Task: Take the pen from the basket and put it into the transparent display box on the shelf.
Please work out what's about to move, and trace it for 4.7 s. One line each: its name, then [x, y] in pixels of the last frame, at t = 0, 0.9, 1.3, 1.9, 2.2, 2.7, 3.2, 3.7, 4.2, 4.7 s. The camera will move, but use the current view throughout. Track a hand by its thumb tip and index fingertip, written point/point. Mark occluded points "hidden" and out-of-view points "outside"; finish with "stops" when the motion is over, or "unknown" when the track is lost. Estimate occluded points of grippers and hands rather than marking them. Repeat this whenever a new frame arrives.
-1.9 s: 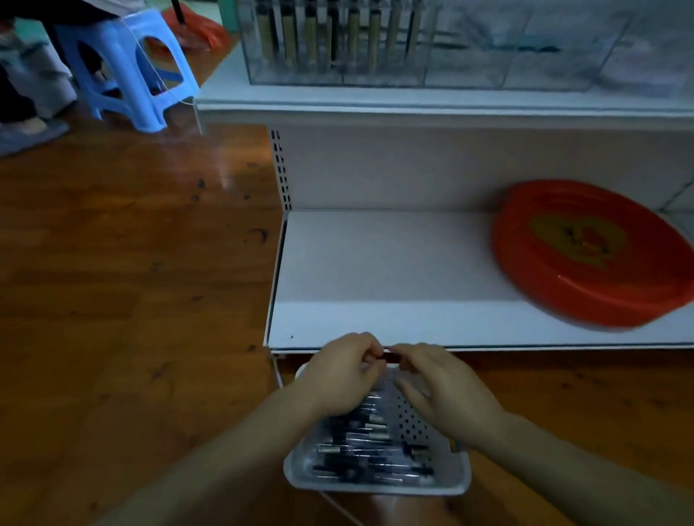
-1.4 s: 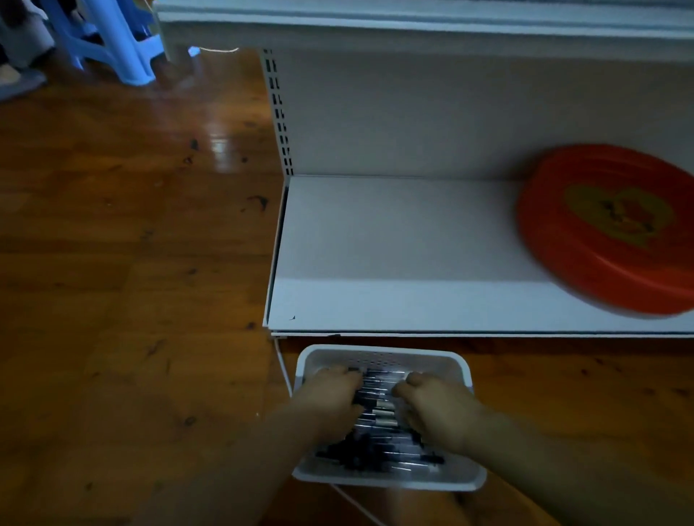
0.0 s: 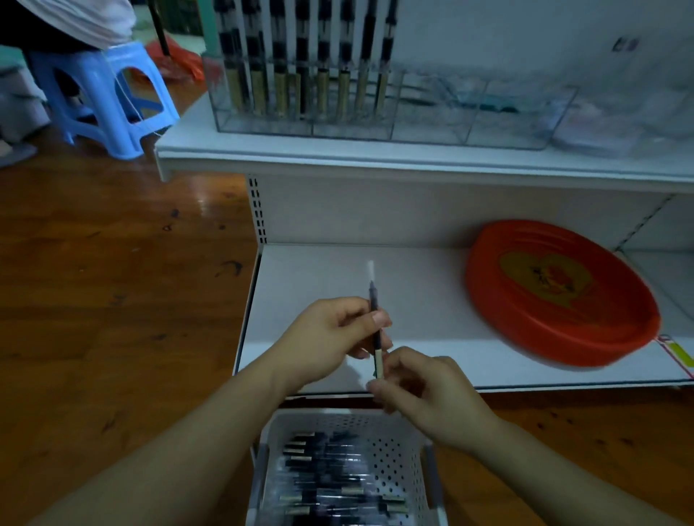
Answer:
black pen with clear cap: [374, 320] [416, 109] outside [371, 6] hidden hidden hidden hidden hidden hidden
black pen with clear cap: hidden hidden hidden hidden hidden hidden hidden hidden [343, 480] [356, 390]
left hand: [381, 313]/[389, 324] [375, 130]/[380, 132] [257, 34]/outside [258, 59]/[203, 10] [254, 46]/outside [348, 194]/[337, 198] [352, 419]/[351, 408] [320, 515]/[327, 494] [318, 479]/[326, 488] [337, 394]/[345, 399]
right hand: [372, 382]/[381, 380] [438, 63]/outside outside outside outside [388, 214]/[391, 173] [365, 431]/[357, 394] [375, 507]/[361, 488] [371, 461]/[374, 461] [391, 371]/[383, 357]

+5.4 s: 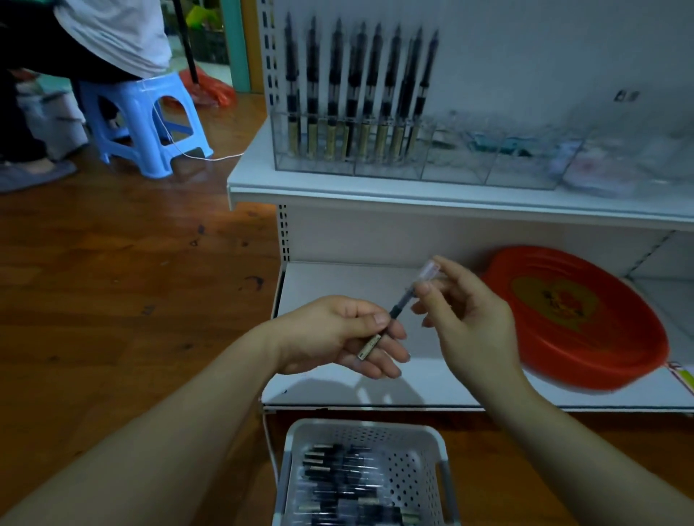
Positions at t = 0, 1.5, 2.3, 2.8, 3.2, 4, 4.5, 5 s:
black pen with clear cap: [397, 310] [437, 67] [418, 93] [418, 93] hidden hidden hidden hidden
black pen with clear cap: hidden hidden hidden hidden hidden hidden [382, 401] [396, 325]
left hand: [385, 317]/[401, 338] [314, 130]/[284, 97] [331, 153]/[315, 118] [396, 340]/[384, 301] [368, 444]/[362, 422] [356, 475]/[352, 483] [384, 374]/[383, 387] [401, 296]/[414, 310]
right hand: [420, 285]/[428, 259] [451, 19]/outside [451, 108]/[470, 39] [410, 339]/[407, 304] [379, 469]/[367, 434] [384, 485]/[386, 485] [381, 405]/[385, 419] [412, 287]/[410, 259]

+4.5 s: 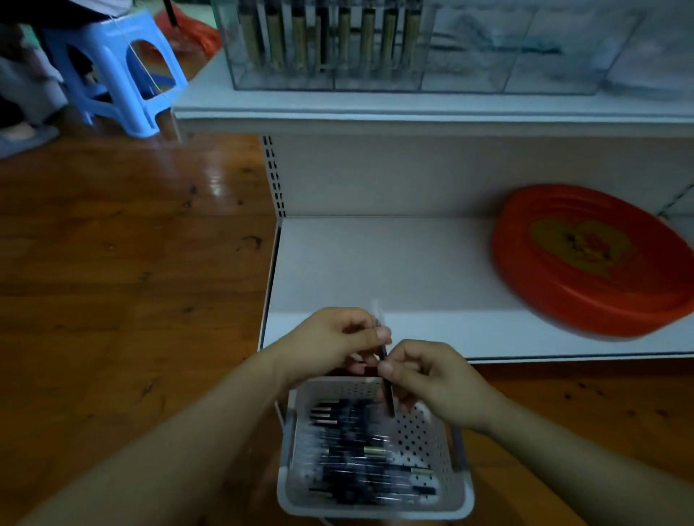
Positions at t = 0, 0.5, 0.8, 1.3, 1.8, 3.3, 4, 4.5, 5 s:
black pen with clear cap: [384, 358] [394, 276] [401, 205] outside outside hidden hidden hidden hidden
black pen with clear cap: hidden hidden hidden hidden hidden hidden hidden [382, 442] [388, 343]
left hand: [385, 331]/[385, 343] [398, 241]/[416, 257] [404, 161]/[427, 177] [266, 2]/outside [280, 30]/outside [386, 258]/[386, 244] [364, 450]/[360, 445] [363, 435]/[361, 445] [375, 325]/[377, 325]
right hand: [382, 363]/[388, 377] [412, 229]/[408, 195] [423, 132]/[422, 90] outside outside [400, 276]/[398, 254] [405, 455]/[404, 445] [409, 439]/[402, 441] [391, 378]/[408, 379]

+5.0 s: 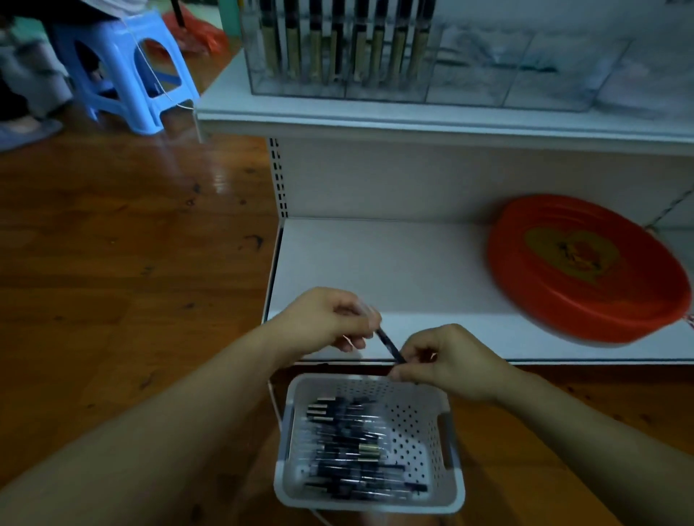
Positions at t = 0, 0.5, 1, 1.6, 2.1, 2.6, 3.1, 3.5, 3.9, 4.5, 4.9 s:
black pen with clear cap: [386, 341] [398, 259] [438, 99] outside outside hidden hidden hidden hidden hidden hidden
left hand: [374, 323]/[376, 324] [419, 218]/[400, 236] [443, 105]/[425, 105] [316, 34]/outside [308, 32]/outside [306, 5]/outside [393, 202]/[382, 182] [378, 349]/[375, 326] [357, 458]/[353, 448] [339, 471]/[338, 465] [380, 395]/[388, 395]
right hand: [388, 375]/[404, 376] [432, 230]/[418, 232] [471, 22]/outside outside outside outside [405, 234]/[404, 202] [383, 381]/[373, 345] [391, 471]/[386, 455] [398, 458]/[385, 454] [394, 336]/[389, 326]

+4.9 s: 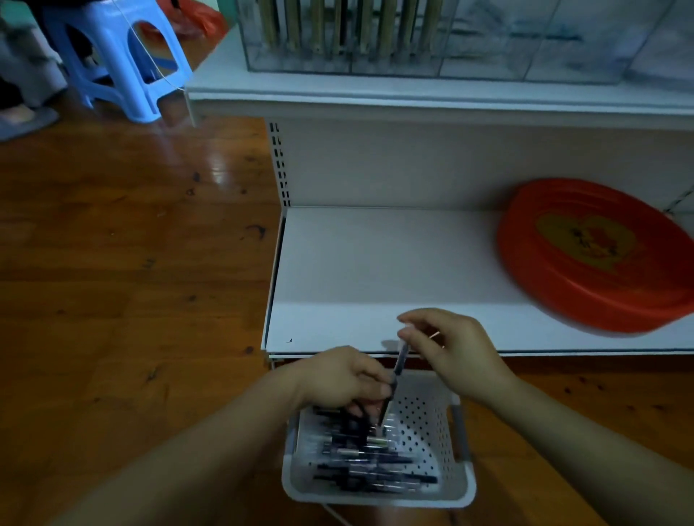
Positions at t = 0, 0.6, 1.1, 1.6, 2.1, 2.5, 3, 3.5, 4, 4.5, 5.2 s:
black pen with clear cap: [395, 377] [420, 180] outside outside outside hidden hidden hidden hidden hidden hidden
black pen with clear cap: hidden hidden hidden hidden hidden hidden hidden hidden hidden [370, 436] [421, 290]
left hand: [389, 389]/[396, 389] [403, 205]/[427, 206] outside outside outside outside [408, 253]/[407, 249] [372, 415]/[367, 420] [355, 465]/[358, 463] [362, 442]/[358, 449] [424, 283]/[429, 287]
right hand: [403, 329]/[397, 318] [432, 151]/[451, 68] outside outside outside outside [408, 301]/[404, 262] [400, 455]/[384, 415] [407, 471]/[403, 467] [391, 412]/[386, 414] [430, 260]/[438, 224]

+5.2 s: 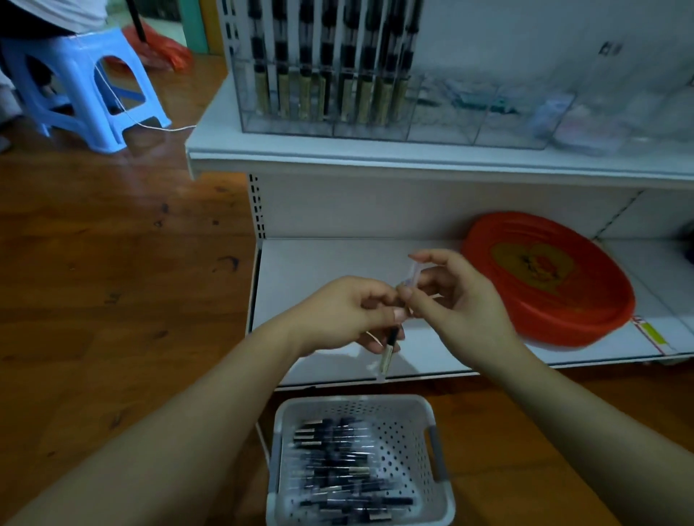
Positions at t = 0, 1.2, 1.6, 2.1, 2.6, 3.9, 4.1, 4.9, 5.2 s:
black pen with clear cap: [397, 320] outside [420, 11] [426, 13] [429, 15] hidden hidden hidden hidden
left hand: [400, 313]/[404, 316] [311, 61]/outside [300, 64]/[234, 27] [300, 66]/[234, 24] [296, 74]/[233, 23] [403, 243]/[396, 243] [395, 329]/[389, 313] [338, 473]/[337, 466] [346, 445]/[343, 429]
right hand: [404, 292]/[409, 260] outside outside outside outside [411, 278]/[406, 248] [402, 354]/[394, 321] [375, 462]/[369, 451] [376, 446]/[378, 452]

